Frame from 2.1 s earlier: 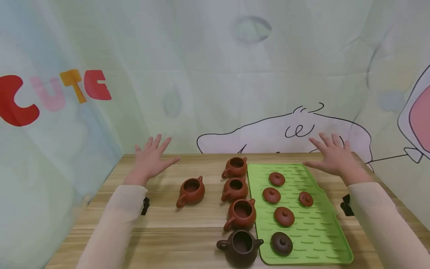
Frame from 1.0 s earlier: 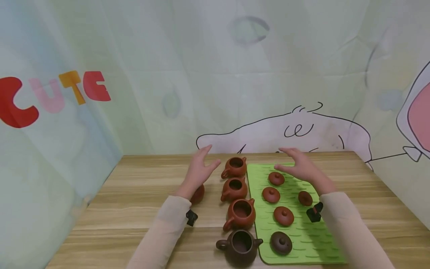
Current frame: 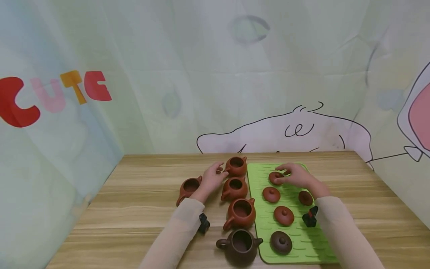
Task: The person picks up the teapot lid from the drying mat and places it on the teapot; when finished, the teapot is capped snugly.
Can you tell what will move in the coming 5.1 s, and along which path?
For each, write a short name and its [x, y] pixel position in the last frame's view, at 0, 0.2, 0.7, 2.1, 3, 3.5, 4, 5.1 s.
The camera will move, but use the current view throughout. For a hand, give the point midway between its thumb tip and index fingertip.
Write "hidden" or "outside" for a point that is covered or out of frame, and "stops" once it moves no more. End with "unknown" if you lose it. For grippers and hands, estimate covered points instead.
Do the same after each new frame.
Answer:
red clay teapot lid: [276, 178] [276, 178] [276, 178] [249, 160] [236, 160] stops
left hand: [218, 166] [218, 167] [219, 169] [219, 169] [219, 170] [219, 170] [219, 170] [218, 180]
right hand: [266, 174] [266, 175] [268, 175] [242, 158] [229, 158] [228, 160] [228, 159] [268, 163]

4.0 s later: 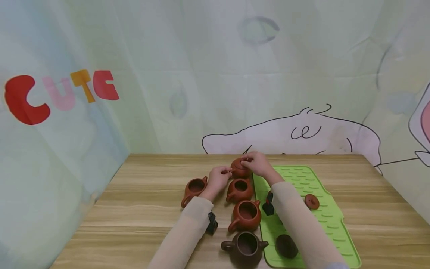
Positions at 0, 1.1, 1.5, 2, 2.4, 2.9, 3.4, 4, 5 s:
red clay teapot lid: [312, 202] [312, 202] [312, 202] [312, 202] [311, 201] [311, 201] [312, 201] [304, 195] [258, 180]
left hand: [224, 170] [223, 181] [225, 185] [225, 191] stops
right hand: [233, 160] [274, 165] [292, 179] [301, 194] [301, 198] [301, 200] [302, 200] [295, 193] [249, 179]

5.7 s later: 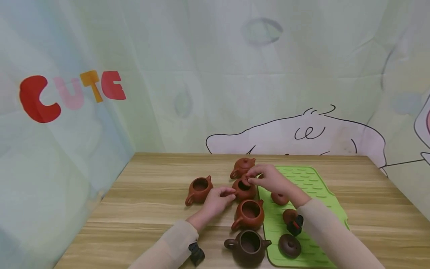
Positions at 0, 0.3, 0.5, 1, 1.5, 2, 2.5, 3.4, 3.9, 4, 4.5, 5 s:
left hand: [227, 193] [227, 193] [227, 193] [228, 193] [228, 193] [226, 191] [210, 184] [185, 186] [184, 192] stops
right hand: [239, 178] [237, 179] [236, 181] [235, 182] [235, 182] [236, 180] [253, 173] [274, 179] [272, 187] [271, 188] [271, 192] [270, 193]

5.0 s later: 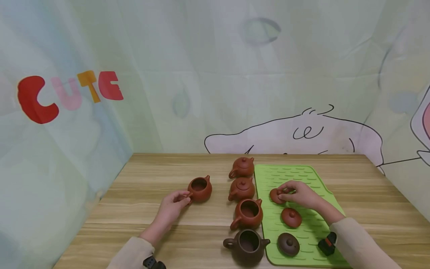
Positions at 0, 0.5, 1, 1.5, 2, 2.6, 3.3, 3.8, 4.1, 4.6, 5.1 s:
red clay teapot lid: [278, 196] [278, 193] [269, 180] [241, 170] [214, 176] [201, 179] [199, 183] stops
left hand: [182, 195] [183, 195] [183, 195] [182, 195] [183, 195] [183, 195] [183, 195] [183, 195] [183, 195] [182, 193] [187, 186]
right hand: [268, 193] [269, 190] [260, 177] [232, 172] [207, 173] [192, 176] [191, 180] [190, 182] [190, 182] [190, 174] [206, 164]

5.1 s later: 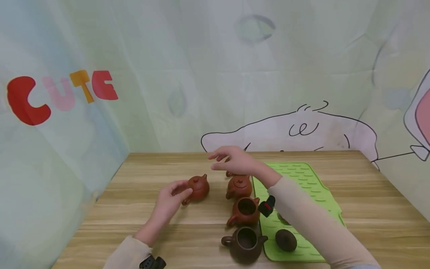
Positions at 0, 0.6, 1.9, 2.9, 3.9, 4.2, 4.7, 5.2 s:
red clay teapot lid: [284, 218] [284, 218] [288, 214] [284, 211] [254, 200] [249, 202] [247, 206] [246, 206]
left hand: [184, 185] [212, 205] [226, 218] stops
right hand: [203, 163] [255, 178] [276, 208] [274, 206] [245, 197] [239, 199] [237, 201] [237, 203]

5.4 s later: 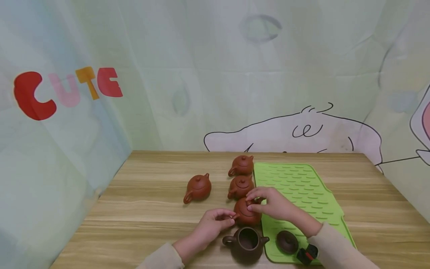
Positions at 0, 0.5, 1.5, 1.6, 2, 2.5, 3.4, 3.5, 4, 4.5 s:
dark brown teapot lid: [288, 242] [288, 242] [288, 242] [288, 242] [288, 242] [287, 241] [286, 240] [286, 237] [278, 226] [262, 229]
left hand: [228, 217] [228, 217] [220, 224] [221, 227] [225, 233] [225, 236] stops
right hand: [238, 203] [239, 202] [271, 215] [273, 219] [276, 230] [276, 237] [276, 235] [275, 234] [268, 224] [252, 226]

